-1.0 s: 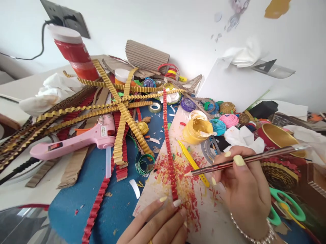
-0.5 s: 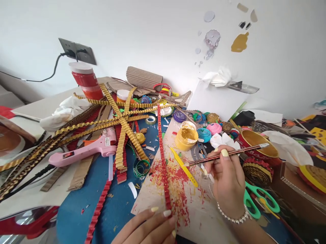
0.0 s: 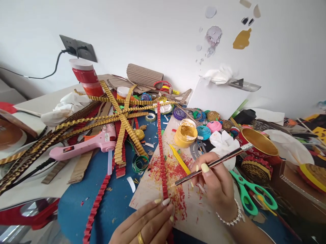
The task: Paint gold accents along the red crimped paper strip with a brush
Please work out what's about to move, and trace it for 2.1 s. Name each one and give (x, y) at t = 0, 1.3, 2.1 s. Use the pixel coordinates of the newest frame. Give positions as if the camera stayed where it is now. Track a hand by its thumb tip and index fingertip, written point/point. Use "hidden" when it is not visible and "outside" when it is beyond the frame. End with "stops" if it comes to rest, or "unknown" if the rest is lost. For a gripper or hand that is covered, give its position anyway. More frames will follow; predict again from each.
left hand: (175, 240)/(179, 220) (165, 229)/(173, 221) (165, 229)/(173, 219)
right hand: (201, 164)/(196, 172) (190, 173)/(184, 178) (190, 174)/(186, 179)

